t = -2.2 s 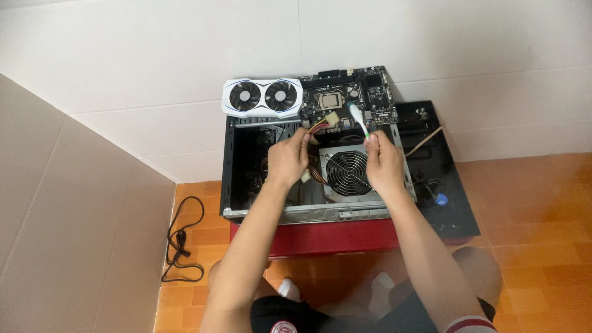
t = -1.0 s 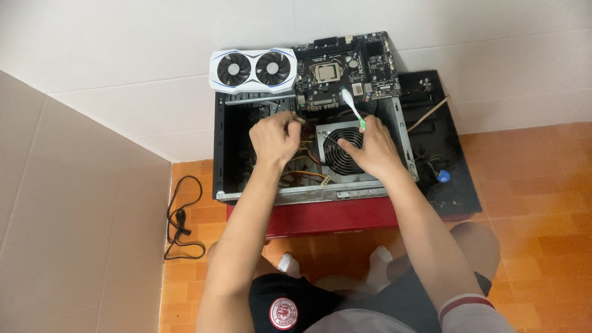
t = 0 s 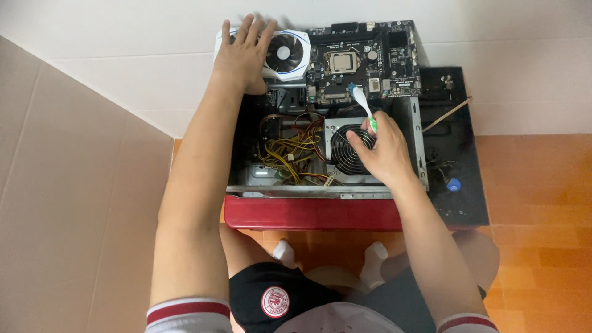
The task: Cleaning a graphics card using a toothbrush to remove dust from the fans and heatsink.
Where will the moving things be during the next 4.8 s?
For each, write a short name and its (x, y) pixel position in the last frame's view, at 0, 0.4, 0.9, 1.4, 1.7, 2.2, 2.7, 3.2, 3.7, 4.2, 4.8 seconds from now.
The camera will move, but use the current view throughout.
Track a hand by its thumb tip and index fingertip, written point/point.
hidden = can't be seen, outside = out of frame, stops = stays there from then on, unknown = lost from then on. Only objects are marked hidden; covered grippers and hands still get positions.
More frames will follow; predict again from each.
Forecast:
white dual-fan graphics card cooler: (264, 54) (266, 61) (279, 111) (309, 137) (308, 137) (301, 131) (296, 126) (299, 126) (303, 125) stops
green and white toothbrush: (369, 114) (369, 114) (376, 113) (351, 133) (364, 131) (360, 131) (349, 141) (350, 140) (349, 134) (350, 137) (361, 127)
left hand: (252, 86)/(271, 19) (259, 90)/(263, 33) (277, 144)/(276, 84) (307, 163)/(311, 107) (307, 162)/(311, 107) (304, 155)/(300, 101) (301, 148)/(293, 96) (302, 149)/(296, 98) (305, 151)/(303, 97) (306, 152)/(307, 98) (305, 154)/(310, 101)
right hand: (351, 134)/(368, 133) (352, 134)/(369, 133) (359, 129)/(372, 134) (360, 137)/(363, 146) (365, 134)/(370, 138) (365, 134)/(369, 144) (356, 142)/(363, 160) (358, 141)/(366, 159) (358, 139)/(363, 156) (356, 136)/(362, 157) (363, 126)/(370, 147)

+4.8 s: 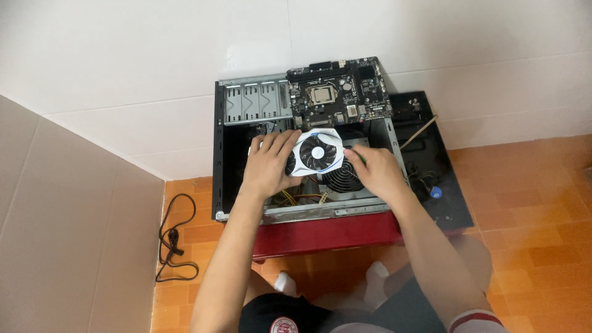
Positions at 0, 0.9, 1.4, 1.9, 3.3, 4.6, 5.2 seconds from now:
green and white toothbrush: (346, 151) (356, 148) (350, 147) (350, 147) (347, 153) (345, 150) (367, 134)
left hand: (298, 180)/(298, 132) (297, 173)/(293, 125) (299, 168)/(307, 136) (300, 170)/(307, 140) (301, 172)/(304, 141) (299, 172)/(300, 127) (304, 176)/(310, 135)
right hand: (348, 150)/(356, 168) (353, 146)/(357, 162) (350, 147)/(356, 159) (352, 148)/(356, 160) (347, 152)/(354, 168) (349, 152)/(355, 165) (343, 160)/(363, 153)

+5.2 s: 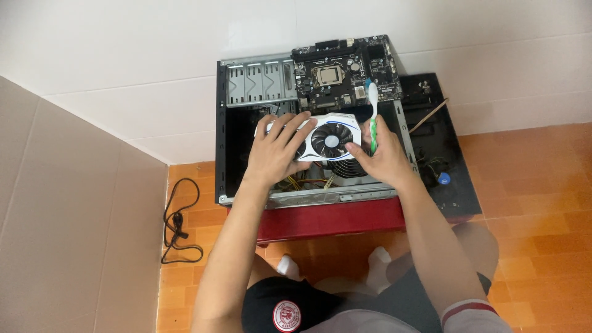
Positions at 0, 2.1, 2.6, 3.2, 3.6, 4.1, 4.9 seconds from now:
white dual-fan graphics card cooler: (309, 140) (312, 121) (307, 111) (312, 118) (312, 118) (314, 122) (318, 124)
green and white toothbrush: (374, 118) (482, 146) (317, 138) (326, 134) (325, 137) (330, 135) (335, 135)
left hand: (307, 162)/(315, 119) (302, 149)/(289, 96) (303, 135)/(281, 109) (301, 143)/(292, 113) (301, 142)/(289, 116) (302, 144)/(290, 117) (301, 144)/(295, 120)
right hand: (349, 145)/(369, 138) (440, 166)/(431, 170) (332, 146)/(333, 160) (335, 143)/(338, 157) (334, 145)/(337, 157) (338, 144)/(341, 156) (340, 143)/(344, 157)

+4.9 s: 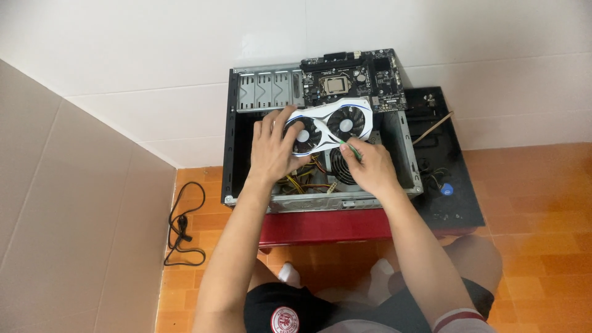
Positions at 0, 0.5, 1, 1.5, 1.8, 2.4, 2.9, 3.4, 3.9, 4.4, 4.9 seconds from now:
white dual-fan graphics card cooler: (324, 130) (318, 118) (318, 116) (309, 113) (301, 107) (320, 131) (327, 155) (326, 137) (329, 136) (326, 141) (311, 123)
green and white toothbrush: (339, 141) (365, 124) (380, 120) (358, 132) (364, 132) (415, 135) (409, 134) (406, 122) (407, 120) (395, 119) (362, 131)
left hand: (307, 148)/(301, 124) (295, 140)/(302, 113) (300, 139)/(297, 111) (309, 137)/(280, 100) (305, 134)/(270, 98) (311, 171)/(304, 121) (293, 153)/(313, 159) (303, 168)/(284, 113) (304, 161)/(286, 110) (307, 172)/(303, 114) (298, 151)/(282, 107)
right hand: (344, 148)/(348, 162) (366, 135)/(361, 152) (377, 130)/(370, 149) (360, 135)/(362, 153) (362, 135)/(362, 154) (362, 152)/(391, 135) (345, 159)/(385, 146) (345, 141)/(387, 134) (342, 144)/(383, 130) (343, 148)/(378, 136) (361, 141)/(362, 158)

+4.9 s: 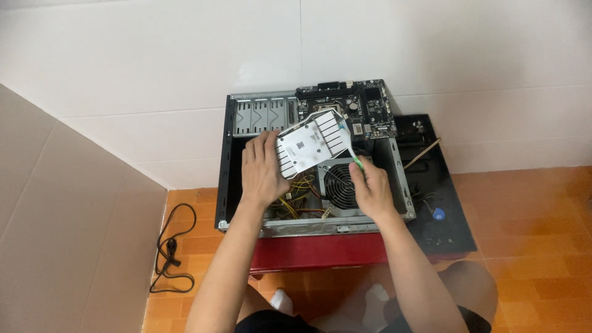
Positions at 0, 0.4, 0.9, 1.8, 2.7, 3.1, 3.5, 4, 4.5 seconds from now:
white dual-fan graphics card cooler: (304, 145) (294, 139) (307, 149) (299, 141) (303, 143) (310, 150) (304, 145) (296, 138) (299, 142)
left hand: (292, 173)/(276, 131) (285, 165)/(266, 125) (282, 169)/(283, 129) (288, 164)/(273, 123) (286, 161)/(277, 126) (277, 166)/(290, 131) (278, 160)/(280, 127) (276, 158)/(271, 125) (271, 163)/(275, 126)
right hand: (353, 164)/(353, 180) (357, 157)/(351, 180) (362, 154)/(353, 177) (362, 154)/(353, 176) (359, 155)/(352, 178) stops

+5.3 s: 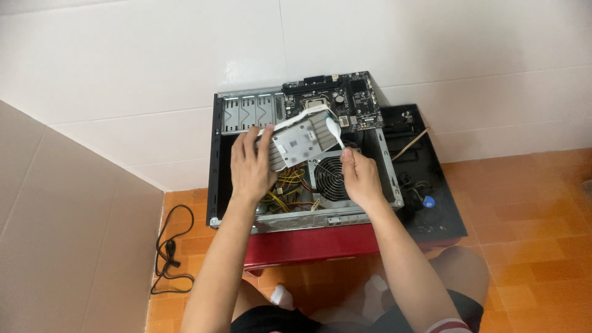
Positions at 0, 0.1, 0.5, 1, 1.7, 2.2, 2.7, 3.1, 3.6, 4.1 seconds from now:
white dual-fan graphics card cooler: (295, 141) (306, 147) (303, 146) (301, 142) (301, 144) (303, 145) (301, 143) (300, 140) (294, 134) (295, 136)
green and white toothbrush: (341, 144) (335, 149) (347, 141) (349, 139) (329, 156) (327, 156) (323, 159) (334, 149) stops
left hand: (268, 164)/(271, 126) (272, 167)/(284, 129) (271, 167)/(282, 128) (273, 165)/(275, 125) (280, 164)/(275, 125) (273, 167)/(278, 124) (280, 167)/(275, 124) (284, 168)/(271, 124) stops
right hand: (347, 149)/(340, 170) (343, 152)/(338, 172) (351, 149)/(343, 169) (352, 148)/(344, 170) (335, 159)/(335, 178) (334, 158)/(336, 180) (331, 161)/(335, 182) (339, 156)/(340, 177) stops

